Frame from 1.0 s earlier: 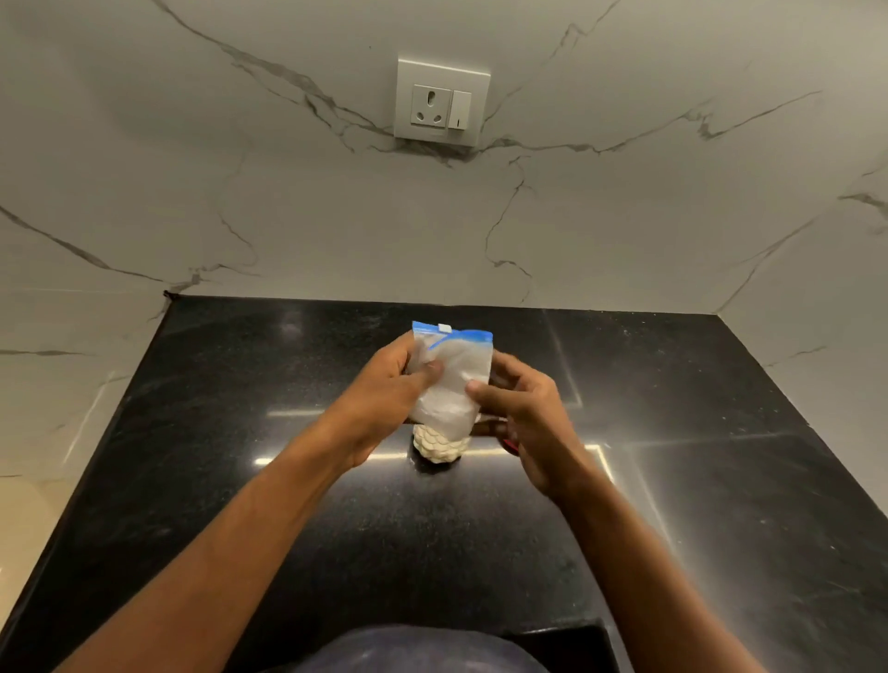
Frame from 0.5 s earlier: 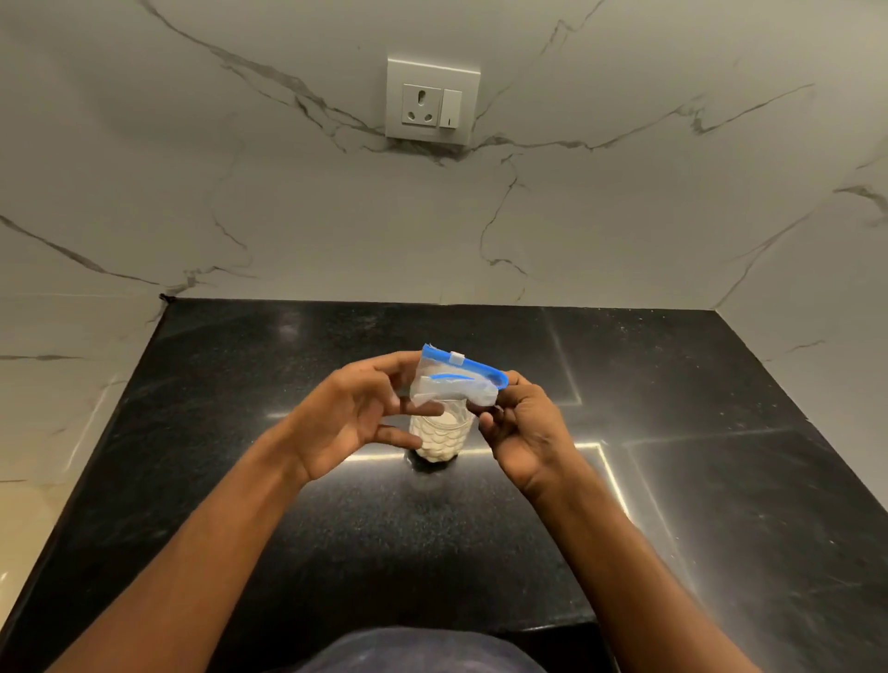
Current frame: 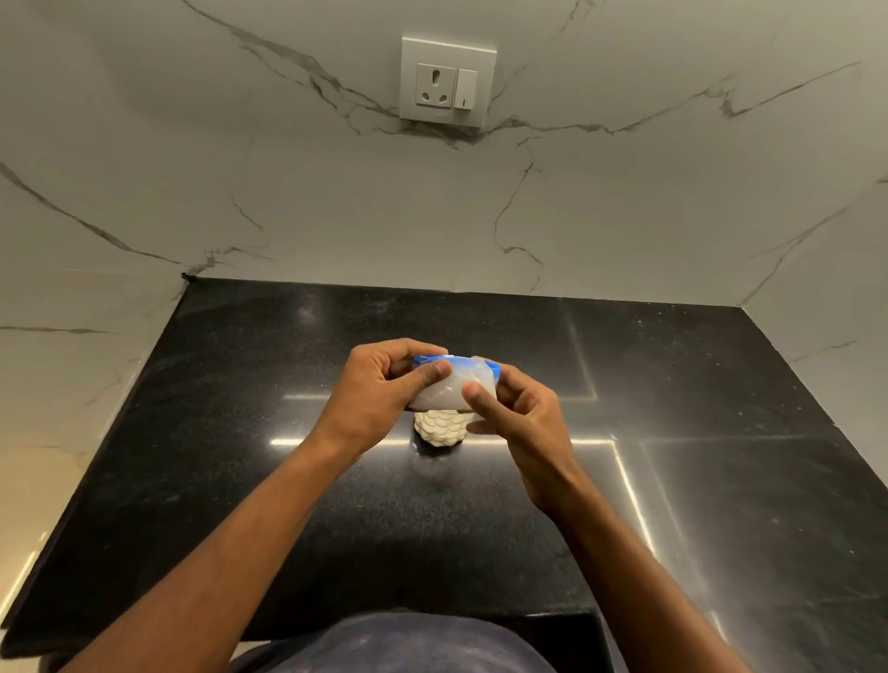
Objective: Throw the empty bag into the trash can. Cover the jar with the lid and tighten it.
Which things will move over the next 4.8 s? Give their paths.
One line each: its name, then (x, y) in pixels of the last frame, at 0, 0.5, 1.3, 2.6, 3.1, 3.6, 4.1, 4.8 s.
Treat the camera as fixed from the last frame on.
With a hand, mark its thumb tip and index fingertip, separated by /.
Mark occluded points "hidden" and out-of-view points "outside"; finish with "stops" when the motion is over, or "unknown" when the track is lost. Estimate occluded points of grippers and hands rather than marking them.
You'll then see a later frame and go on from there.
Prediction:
clear zip bag with blue seal: (454, 382) (432, 437) (182, 562) outside outside hidden hidden hidden
clear plastic jar: (441, 423) (441, 423) (441, 423) (441, 423) (441, 423) (441, 423) (441, 423) (448, 399)
left hand: (441, 364)/(446, 349) (423, 405)/(433, 407) (105, 594)/(132, 573) outside outside outside (318, 534)/(313, 482) (473, 431)/(428, 374)
right hand: (471, 383)/(469, 368) (451, 420)/(440, 402) (177, 554)/(175, 543) (126, 665)/(157, 647) outside outside (392, 499)/(405, 476) (501, 438)/(499, 396)

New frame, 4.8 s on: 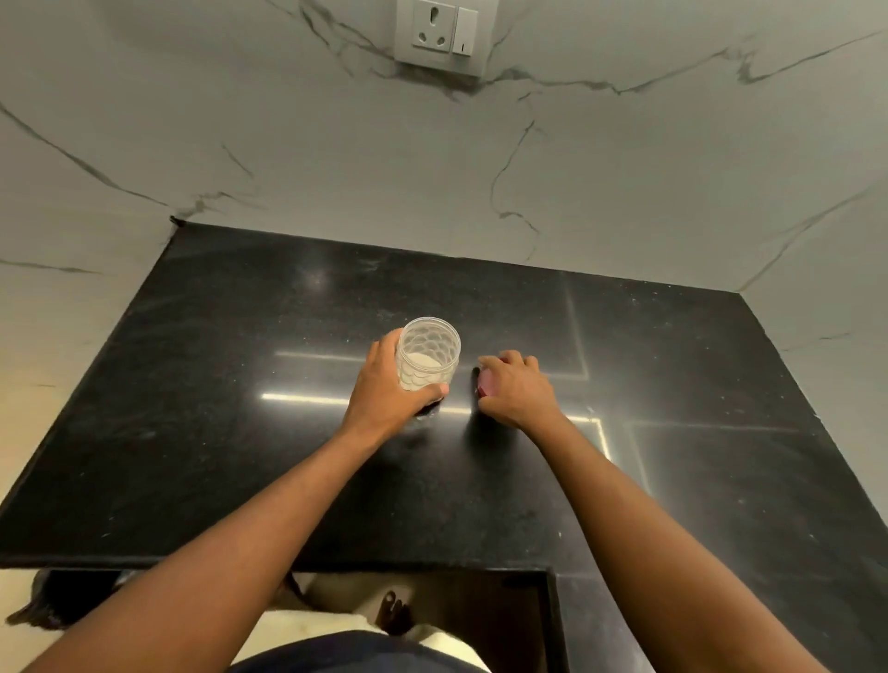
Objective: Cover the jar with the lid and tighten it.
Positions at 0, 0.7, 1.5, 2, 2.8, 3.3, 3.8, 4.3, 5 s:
clear plastic jar: (426, 358) (415, 365) (423, 372) (426, 371) (417, 370) (423, 374) (427, 372) (427, 368) (414, 344)
red jar lid: (488, 383) (439, 340) (424, 339) (429, 342) (425, 345) (426, 340) (424, 333) (431, 337) (415, 315)
left hand: (448, 391)/(408, 332) (447, 384)/(411, 334) (449, 387)/(417, 337) (445, 387)/(414, 337) (448, 385)/(411, 336) (446, 383)/(409, 340) (447, 384)/(412, 341) (449, 382)/(413, 337) (415, 362)/(404, 321)
right hand: (479, 402)/(481, 361) (425, 369)/(442, 340) (417, 370)/(413, 312) (430, 314)/(435, 308) (430, 371)/(394, 321) (408, 357)/(401, 310) (398, 350)/(442, 326) (407, 365)/(429, 315) (401, 359)/(426, 319)

